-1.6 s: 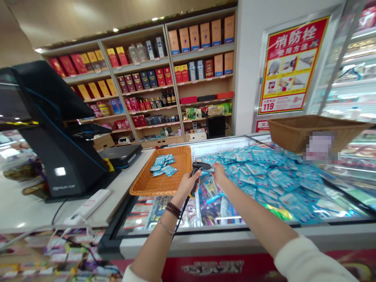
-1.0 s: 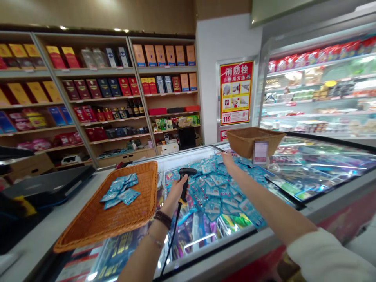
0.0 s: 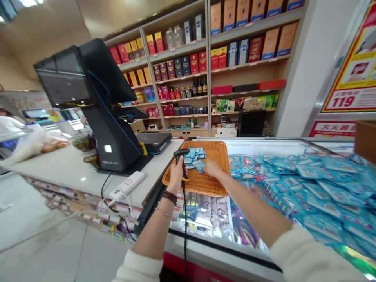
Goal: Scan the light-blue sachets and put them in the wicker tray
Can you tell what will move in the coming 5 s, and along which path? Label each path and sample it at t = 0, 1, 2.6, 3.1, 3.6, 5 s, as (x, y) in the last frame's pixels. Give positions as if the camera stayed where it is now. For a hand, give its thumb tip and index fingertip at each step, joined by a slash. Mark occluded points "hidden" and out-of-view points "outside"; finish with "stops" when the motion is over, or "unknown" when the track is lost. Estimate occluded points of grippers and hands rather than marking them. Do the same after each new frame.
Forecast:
black handheld barcode scanner: (180, 157) (220, 162) (231, 171) (247, 170) hidden (174, 156)
light-blue sachet: (200, 166) (241, 167) (247, 170) hidden hidden hidden
left hand: (184, 152)/(184, 163) (226, 161)/(223, 173) (238, 170)/(235, 183) (257, 170)/(248, 181) unknown
right hand: (200, 166)/(201, 161) (244, 168)/(247, 166) (246, 171)/(249, 168) unknown

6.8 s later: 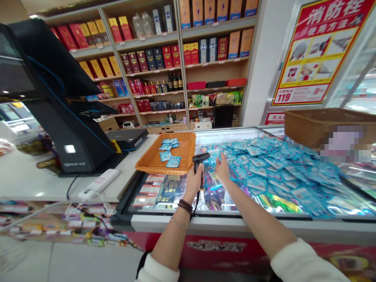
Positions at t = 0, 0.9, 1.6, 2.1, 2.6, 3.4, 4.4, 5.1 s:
black handheld barcode scanner: (199, 161) (201, 159) (172, 149) (155, 153) (192, 150) (208, 156) (214, 157) (185, 148)
light-blue sachet: (213, 156) (268, 140) hidden hidden hidden hidden hidden hidden
light-blue sachet: (173, 162) (173, 162) (175, 160) (176, 159) (217, 151) (224, 153) (257, 140) hidden
left hand: (203, 161)/(202, 171) (206, 160)/(204, 170) (176, 148)/(178, 158) (157, 150)/(162, 161) (196, 150)/(196, 160) (212, 156)/(211, 168) (218, 157)/(216, 167) (187, 146)/(190, 156)
right hand: (217, 158)/(218, 150) (273, 139)/(271, 135) (188, 144)/(188, 138) (177, 156)/(178, 153) (219, 151)/(221, 150) (224, 157)/(228, 152) (259, 141)/(260, 137) (204, 137)/(204, 133)

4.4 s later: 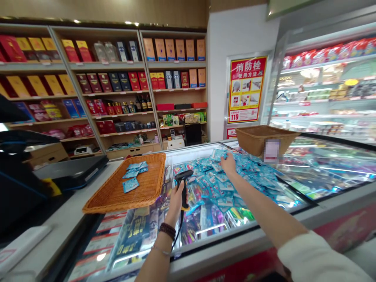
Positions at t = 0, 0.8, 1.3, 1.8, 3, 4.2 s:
black handheld barcode scanner: (183, 179) (150, 175) (109, 190) (121, 185) (169, 184) (182, 174)
light-blue sachet: (130, 185) (130, 185) (130, 182) (151, 166) (182, 178) (232, 155)
left hand: (186, 179)/(186, 190) (151, 174)/(157, 183) (110, 190)/(123, 199) (125, 183)/(130, 196) (173, 184)/(172, 196) (186, 173)/(186, 184)
right hand: (221, 157)/(221, 153) (173, 159)/(173, 155) (128, 191)/(131, 184) (155, 167)/(157, 163) (185, 173)/(183, 172) (237, 155)/(239, 150)

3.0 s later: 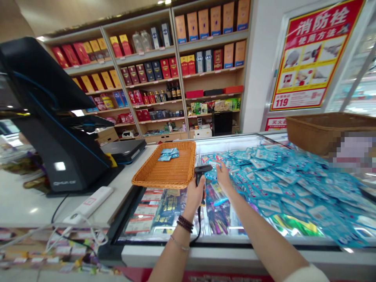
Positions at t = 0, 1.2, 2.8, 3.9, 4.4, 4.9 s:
black handheld barcode scanner: (201, 173) (215, 165) (157, 166) (204, 166) stops
light-blue sachet: (213, 168) (282, 150) hidden hidden hidden hidden
light-blue sachet: hidden hidden (175, 169) (216, 167) stops
left hand: (206, 173)/(203, 185) (220, 164)/(218, 176) (159, 163)/(164, 175) (208, 167)/(208, 177) stops
right hand: (216, 164)/(213, 162) (288, 150)/(291, 145) (174, 173)/(173, 166) (216, 166)/(217, 162) (220, 167)/(219, 161) (220, 168)/(219, 160)

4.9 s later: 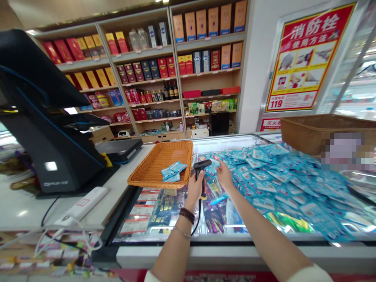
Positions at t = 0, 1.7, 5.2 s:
black handheld barcode scanner: (200, 168) (197, 175) (202, 169)
right hand: (217, 167)/(216, 160) (175, 156)/(173, 151) (217, 166)/(217, 162)

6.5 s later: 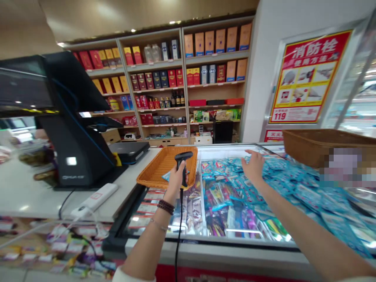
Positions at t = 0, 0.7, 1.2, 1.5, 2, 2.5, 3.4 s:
black handheld barcode scanner: (182, 161) (151, 172) (172, 169) (201, 173) (202, 174) (204, 173) (213, 165)
light-blue sachet: (172, 174) (172, 174) (201, 163) (217, 170) (217, 172) (242, 171) (299, 167)
left hand: (186, 159)/(185, 170) (155, 171)/(156, 181) (177, 169)/(176, 181) (205, 173)/(203, 183) (207, 175)/(205, 185) (207, 175)/(206, 185) (218, 165)/(213, 176)
right hand: (243, 158)/(244, 151) (174, 179)/(176, 171) (204, 164)/(207, 164) (222, 171)/(224, 172) (223, 175)/(222, 173) unknown

